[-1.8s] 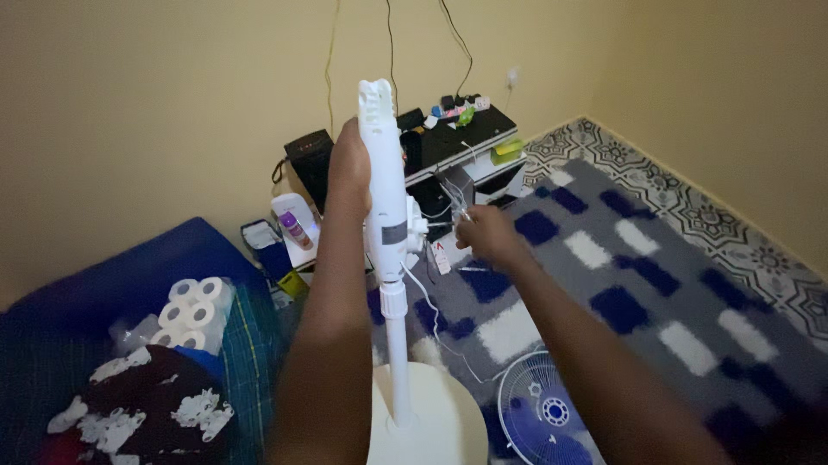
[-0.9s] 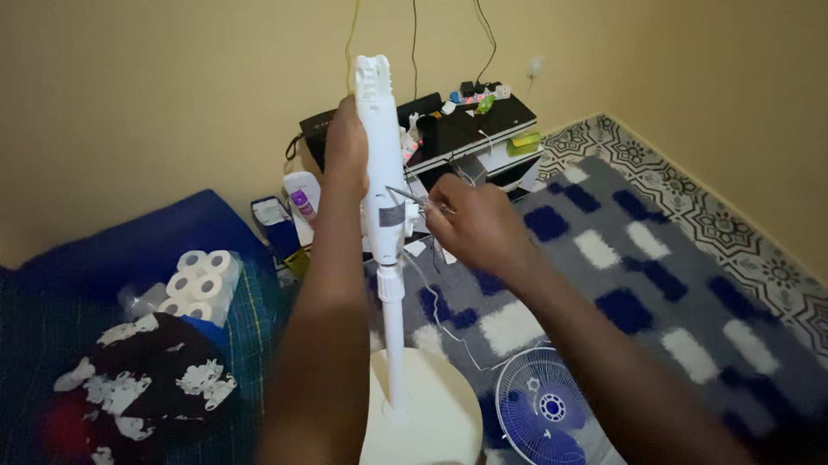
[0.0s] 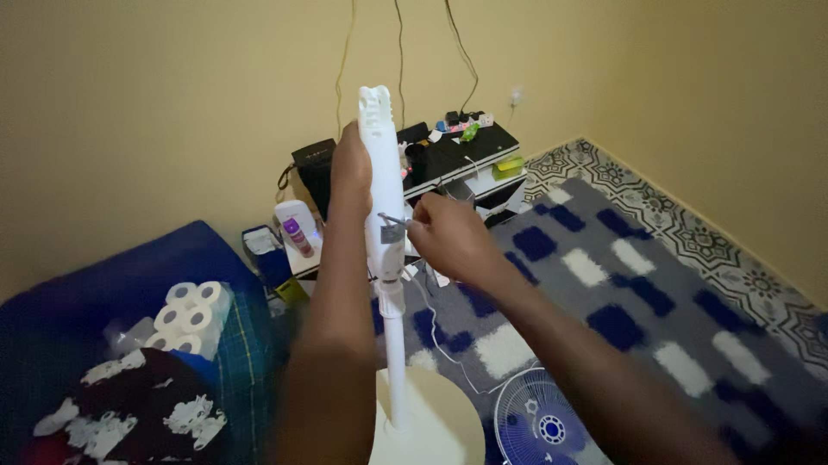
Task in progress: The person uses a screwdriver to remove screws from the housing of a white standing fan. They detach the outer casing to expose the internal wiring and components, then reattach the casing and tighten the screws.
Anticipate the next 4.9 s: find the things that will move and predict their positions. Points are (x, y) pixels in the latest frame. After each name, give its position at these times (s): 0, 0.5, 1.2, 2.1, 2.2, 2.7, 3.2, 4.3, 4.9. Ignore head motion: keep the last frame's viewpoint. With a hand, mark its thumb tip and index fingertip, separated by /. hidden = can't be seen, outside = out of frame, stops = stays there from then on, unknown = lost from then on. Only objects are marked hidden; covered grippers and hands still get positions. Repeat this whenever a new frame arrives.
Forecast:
white standing fan: (389, 234) (391, 232) (389, 228) (388, 228) (390, 228) (392, 222) (397, 222) (404, 223) (407, 224)
small screwdriver: (405, 223) (403, 223) (402, 217) (392, 212) (401, 214) (402, 210) (411, 213) (416, 216) (417, 219)
left hand: (357, 121)/(384, 130) (357, 119)/(389, 135) (355, 118)/(392, 142) (354, 117)/(389, 136) (355, 116)/(388, 135) (356, 109)/(389, 129) (362, 108)/(390, 128) (370, 106)/(402, 120) (377, 107)/(408, 126)
right hand: (411, 225)/(420, 229) (421, 244)/(429, 240) (414, 233)/(425, 233) (408, 228)/(407, 220) (409, 226)/(420, 226) (410, 220)/(430, 224) (421, 222)/(437, 221) (428, 235)/(436, 223) (428, 245)/(434, 224)

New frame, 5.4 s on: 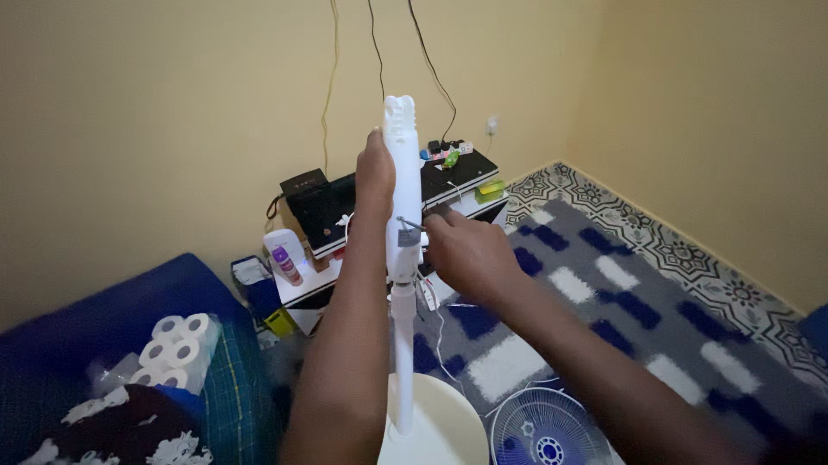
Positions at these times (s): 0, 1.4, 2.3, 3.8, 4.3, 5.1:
white standing fan: (405, 238) (408, 239) (411, 236) (396, 238) (391, 242) (385, 244)
small screwdriver: (419, 227) (416, 220) (432, 161) (457, 234) (433, 229) (412, 222)
left hand: (376, 130)/(400, 150) (381, 130)/(408, 151) (387, 125)/(406, 148) (350, 126)/(395, 145) (333, 126)/(378, 145) (346, 127)/(371, 142)
right hand: (434, 245)/(436, 232) (440, 229)/(429, 222) (452, 182)/(443, 190) (463, 244)/(457, 229) (436, 235)/(434, 242) (424, 238)/(433, 238)

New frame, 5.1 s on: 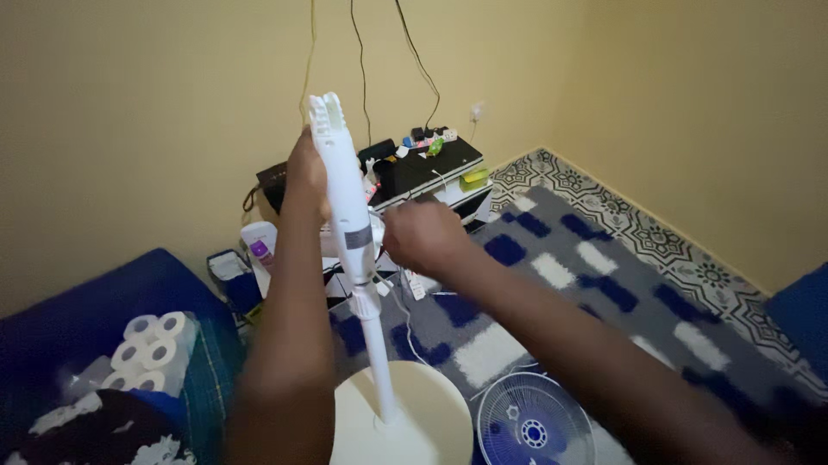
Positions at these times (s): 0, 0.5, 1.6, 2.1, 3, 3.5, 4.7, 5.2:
left hand: (313, 119)/(340, 135) (316, 119)/(343, 135) (317, 134)/(348, 145) (320, 134)/(348, 148) (322, 134)/(359, 147) (310, 127)/(342, 131) (299, 130)/(357, 150) (300, 131)/(353, 144)

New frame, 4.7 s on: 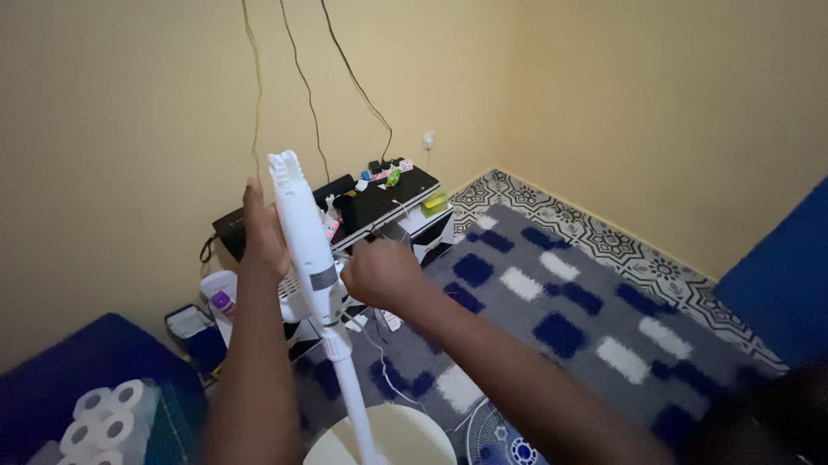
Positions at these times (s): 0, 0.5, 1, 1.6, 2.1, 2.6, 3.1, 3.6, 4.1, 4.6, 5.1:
small screwdriver: (344, 256) (348, 259) (347, 257) (351, 254) (350, 252) (350, 253) (354, 259) (357, 260) (362, 259) (367, 260) (371, 262)
left hand: (245, 182)/(310, 193) (247, 184)/(305, 188) (251, 183)/(297, 184) (269, 183)/(309, 193) (276, 183)/(309, 192) (281, 183)/(309, 191) (283, 184)/(313, 194) (285, 181)/(315, 194) (289, 186)/(320, 198) (292, 185)/(325, 198) (295, 188)/(327, 200)
right hand: (356, 274)/(366, 273) (358, 272)/(369, 270) (358, 273)/(364, 265) (359, 263)/(364, 258) (360, 265)/(365, 259) (361, 267)/(360, 254) (363, 267)/(370, 265) (369, 267)/(376, 268) (370, 262)/(374, 265) (376, 263)/(376, 260) (383, 264)/(380, 258)

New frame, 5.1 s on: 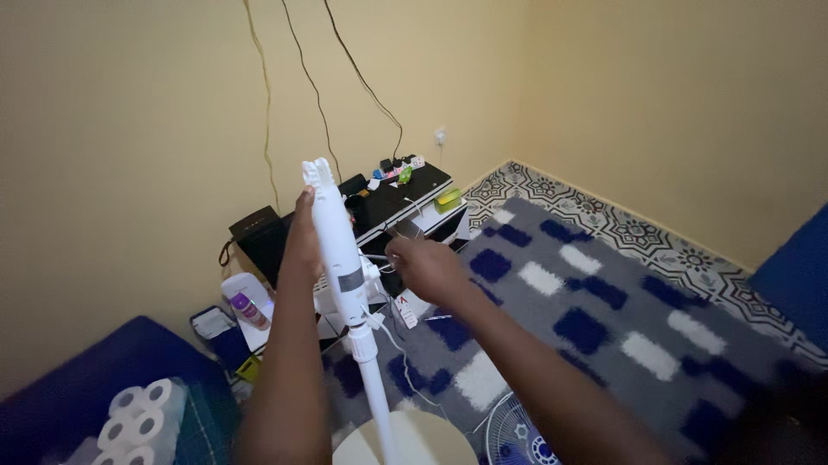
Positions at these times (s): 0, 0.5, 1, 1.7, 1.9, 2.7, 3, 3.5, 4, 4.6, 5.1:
small screwdriver: (384, 258) (391, 258) (392, 230) (378, 245) (410, 264) (409, 281) (380, 326) (381, 324) (378, 321) stops
left hand: (307, 189)/(338, 199) (309, 190)/(340, 204) (309, 188)/(339, 201) (313, 193)/(341, 205) (312, 194)/(341, 207) (307, 193)/(338, 204) (305, 192)/(337, 204) (299, 198)/(335, 203) (344, 211)/(344, 205) stops
right hand: (396, 260)/(393, 255) (401, 262)/(398, 253) (381, 250)/(384, 246) (371, 262)/(372, 266) (402, 276)/(402, 280) (413, 294)/(409, 280) (388, 333)/(386, 324) (393, 336)/(388, 322) (383, 332)/(380, 320) stops

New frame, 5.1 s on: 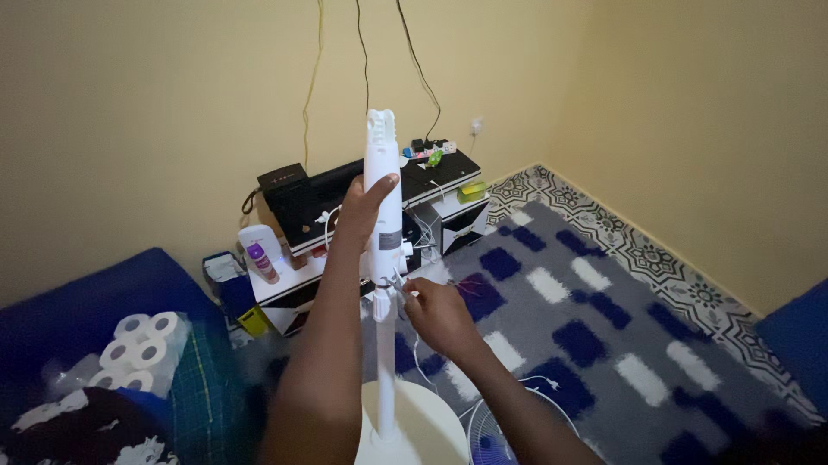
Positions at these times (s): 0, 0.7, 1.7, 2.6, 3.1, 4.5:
right hand: (411, 301)/(408, 289) (413, 289)/(408, 294) (412, 295)/(408, 314) (411, 294)/(424, 305) (405, 301)/(423, 303) (415, 299)/(428, 297)

